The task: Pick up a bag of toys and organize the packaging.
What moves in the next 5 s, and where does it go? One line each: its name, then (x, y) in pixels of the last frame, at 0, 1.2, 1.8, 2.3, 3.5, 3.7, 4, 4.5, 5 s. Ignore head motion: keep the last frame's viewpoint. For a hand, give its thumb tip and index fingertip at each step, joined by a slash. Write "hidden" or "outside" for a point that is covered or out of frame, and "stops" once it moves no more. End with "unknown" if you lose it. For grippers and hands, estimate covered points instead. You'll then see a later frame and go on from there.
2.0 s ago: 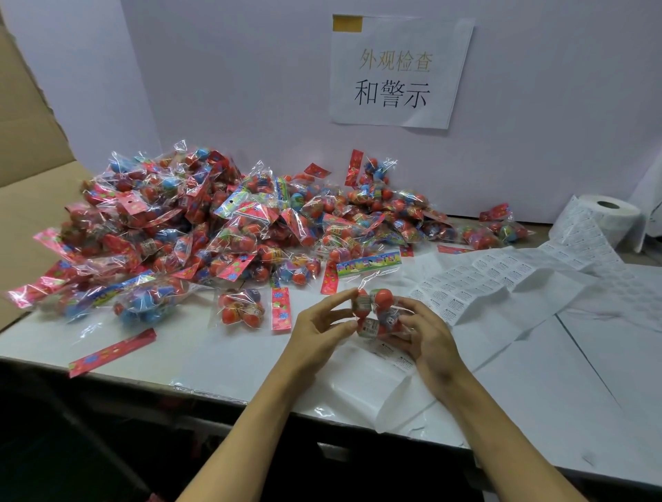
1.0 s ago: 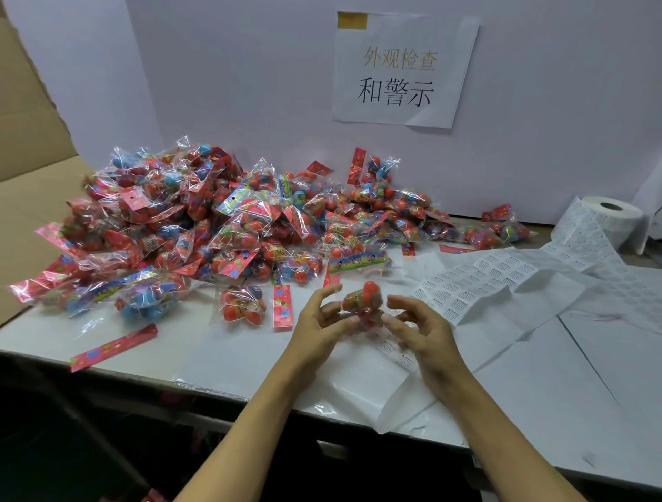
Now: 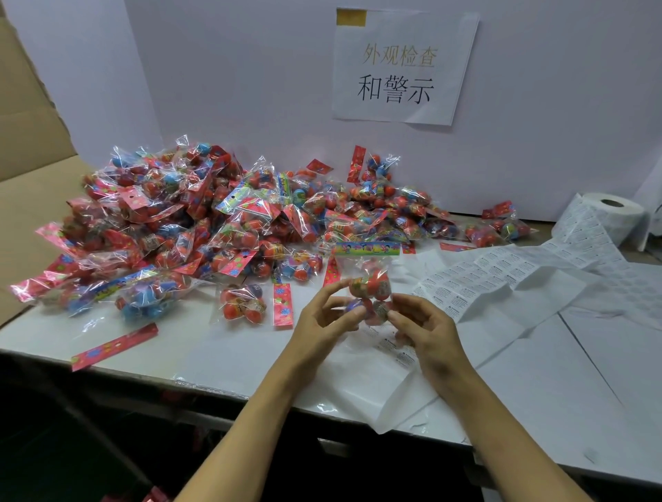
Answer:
toy bag with blue-green header: (369, 289) (375, 285) (374, 277) (376, 278) (371, 303) (365, 309) (372, 329) (371, 339) (379, 330)
left hand: (366, 306)/(357, 277) (365, 318)/(367, 307) (356, 298)/(362, 299) (355, 298)/(366, 298) (355, 294)/(365, 312) (361, 301)/(364, 311) (367, 321)/(371, 320) (363, 324)/(368, 324) (369, 320)/(368, 313)
right hand: (386, 312)/(390, 293) (378, 319)/(378, 332) (396, 297)/(382, 304) (410, 287)/(381, 301) (389, 309)/(379, 311) (380, 316)/(374, 313) (380, 312)/(376, 324) (382, 317)/(372, 324) (392, 308)/(376, 314)

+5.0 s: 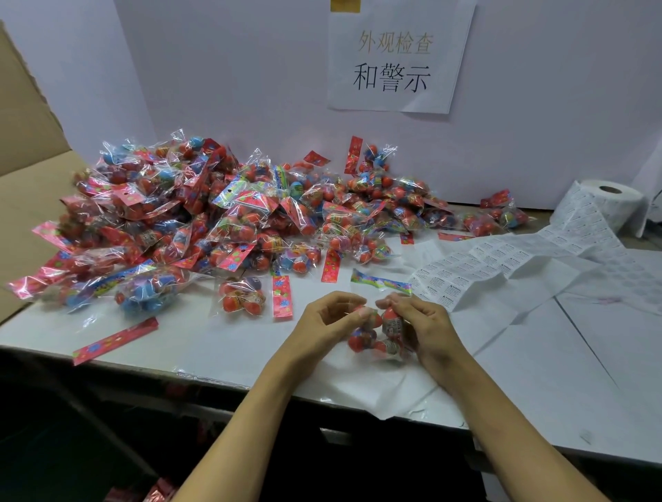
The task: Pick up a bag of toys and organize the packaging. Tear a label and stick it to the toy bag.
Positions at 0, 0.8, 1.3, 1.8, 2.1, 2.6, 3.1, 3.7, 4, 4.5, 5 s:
toy bag with blue-green header: (378, 320) (310, 282) (315, 278) stops
small white label: hidden hidden hidden hidden hidden hidden hidden (369, 321) (368, 321) (373, 326) (391, 311)
long white strip of labels: (482, 262) (482, 262) (478, 261) (462, 256) (461, 257) (464, 260) stops
left hand: (368, 309)/(367, 303) (345, 289)/(331, 289) (381, 350)/(354, 332) (381, 347)/(349, 326) (366, 323)/(360, 314) (350, 316)/(348, 302) (363, 329)/(370, 332) (362, 324)/(369, 327) (363, 324)/(369, 331) (361, 327)/(369, 332) (373, 326)/(374, 327)
right hand: (390, 297)/(375, 304) (416, 280)/(397, 289) (457, 273)/(429, 278) (394, 314)/(392, 291) (407, 311)/(402, 289) (395, 302)/(395, 306) (370, 322)/(372, 318) (372, 326)/(370, 319) (372, 325)/(371, 323) (376, 322)/(378, 328) (394, 307)/(397, 317)

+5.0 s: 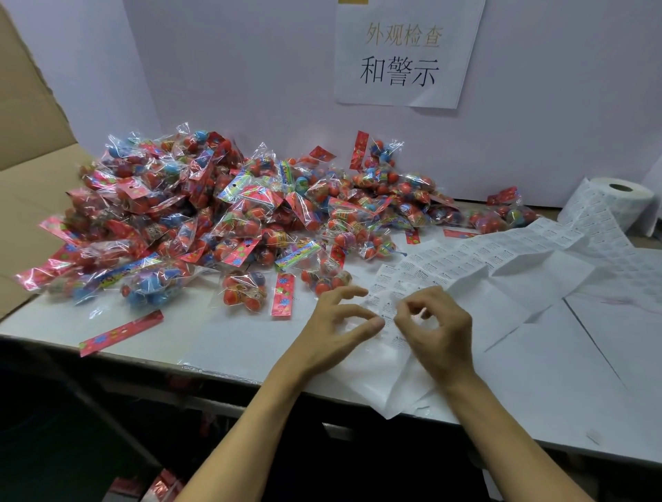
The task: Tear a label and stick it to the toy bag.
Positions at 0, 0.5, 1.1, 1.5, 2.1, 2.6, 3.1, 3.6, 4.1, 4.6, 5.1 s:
toy bag with blue-green header: (321, 274) (321, 274) (320, 273) (328, 268) (377, 304) (371, 307) (359, 287) (352, 281) (351, 281) stops
small white label: (396, 307) (377, 303) (426, 256) (459, 246) (428, 246) (427, 251) (433, 250) (377, 306) (373, 308) stops
left hand: (379, 322)/(379, 324) (377, 310)/(377, 312) (337, 304)/(332, 273) (330, 286)/(333, 271) (365, 294)/(360, 289) (361, 295)/(354, 290) (363, 306)/(355, 285) (365, 308)/(349, 279) (371, 310)/(353, 280) (370, 316)/(348, 284) (366, 305)/(346, 285)
right hand: (399, 304)/(403, 313) (388, 306)/(388, 302) (417, 290)/(424, 265) (419, 280)/(453, 250) (384, 289)/(421, 253) (382, 289)/(419, 259) (413, 269)/(425, 261) (381, 306)/(385, 313) (375, 307)/(380, 313) (371, 309)/(378, 312) (394, 300)/(393, 303)

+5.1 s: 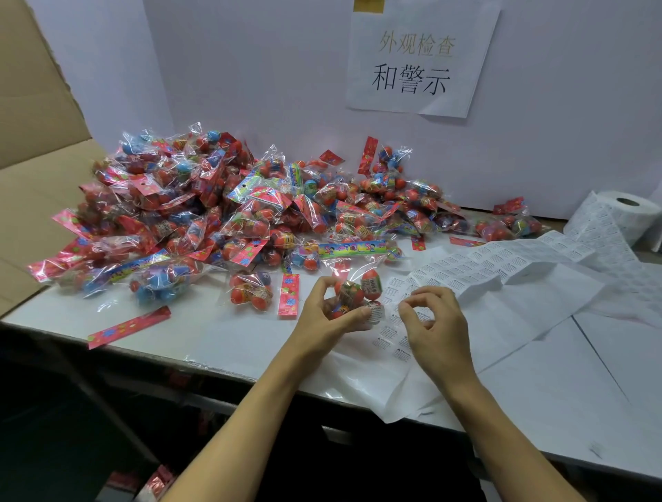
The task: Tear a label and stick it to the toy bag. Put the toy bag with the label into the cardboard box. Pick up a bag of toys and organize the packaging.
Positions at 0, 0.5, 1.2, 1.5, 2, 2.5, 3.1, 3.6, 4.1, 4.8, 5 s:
toy bag with blue-green header: (356, 289) (357, 290) (357, 289) (357, 289) (359, 290) (392, 305) (554, 423) hidden hidden hidden hidden
toy bag with red header: (261, 293) (261, 293) (261, 293) (261, 293) (261, 293) (261, 293) (261, 293) (261, 293) (261, 293) (284, 286) (291, 284)
left hand: (372, 309)/(353, 288) (370, 309)/(354, 290) (369, 306)/(352, 293) (371, 307)/(353, 295) (373, 321)/(362, 291) (367, 293)/(384, 297) (509, 410)/(489, 370) unknown
right hand: (400, 306)/(399, 308) (386, 304)/(382, 314) (385, 313)/(381, 317) (389, 306)/(383, 314) (383, 308)/(382, 315) (396, 311)/(402, 307) (578, 421)/(575, 403) outside/(652, 362) (356, 300)/(358, 301) (364, 308)/(360, 304) (358, 318)/(354, 309)

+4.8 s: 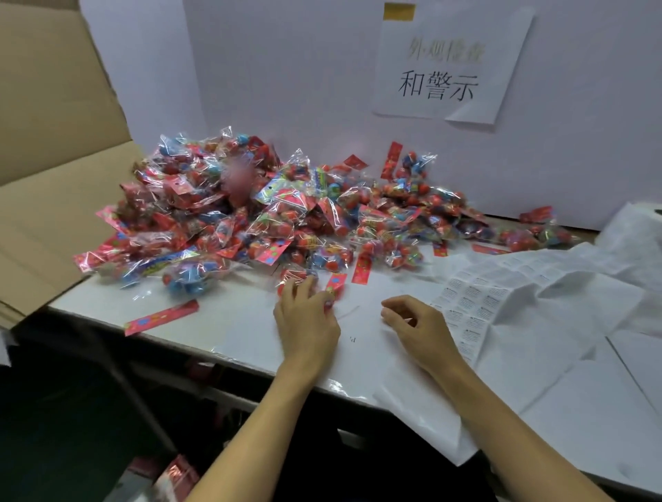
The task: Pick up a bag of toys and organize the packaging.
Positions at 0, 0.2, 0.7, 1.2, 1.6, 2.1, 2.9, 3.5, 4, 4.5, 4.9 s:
toy bag with red header: (306, 286) (313, 284) (362, 292) (361, 280) (383, 290) (393, 317) (406, 319) (395, 296) (389, 288) (419, 276) (407, 282)
left hand: (330, 305)/(334, 294) (341, 310)/(334, 287) (347, 285)/(358, 285) (354, 265)/(353, 267) (380, 292)/(356, 273) (392, 303)/(392, 306) (398, 306)/(396, 304) (387, 301)/(383, 292) (389, 300)/(384, 291) (388, 302)/(373, 277) (384, 302)/(381, 297)
right hand: (383, 311)/(380, 307) (377, 321)/(374, 311) (371, 321)/(373, 315) (390, 311)/(387, 322) (416, 308)/(404, 300) (409, 304)/(397, 305) (416, 305)/(407, 310) (418, 306)/(413, 295) (402, 320)/(405, 298) (415, 311)/(414, 294) (417, 304)/(411, 287)

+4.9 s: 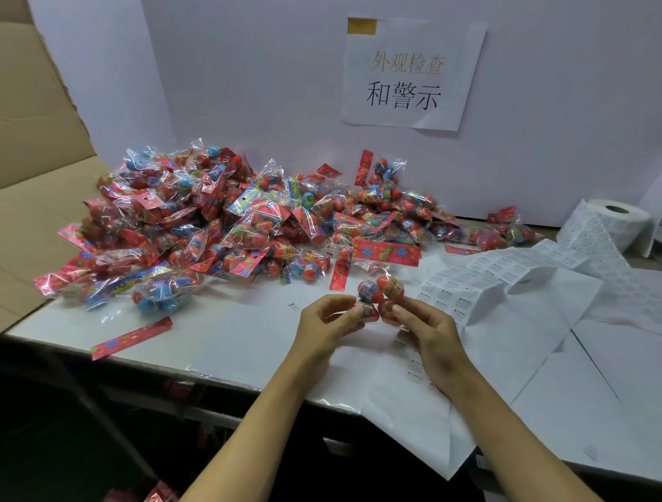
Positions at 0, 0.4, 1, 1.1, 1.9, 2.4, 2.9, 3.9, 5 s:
toy bag with red header: (382, 287) (381, 289) (376, 314) (376, 314) (373, 297) (384, 289) (377, 293) (375, 293) (381, 293)
left hand: (362, 307)/(358, 302) (364, 307)/(357, 300) (364, 305)/(366, 312) (364, 305)/(366, 312) (369, 315)/(366, 303) (367, 324)/(370, 300) (372, 317)/(361, 291) (370, 332)/(369, 313) (373, 324)/(374, 307)
right hand: (393, 307)/(386, 291) (393, 310)/(386, 295) (395, 304)/(387, 319) (395, 304)/(387, 319) (394, 304)/(395, 300) (378, 323)/(383, 294) (391, 312)/(392, 289) (376, 325)/(379, 309) (387, 327)/(380, 323)

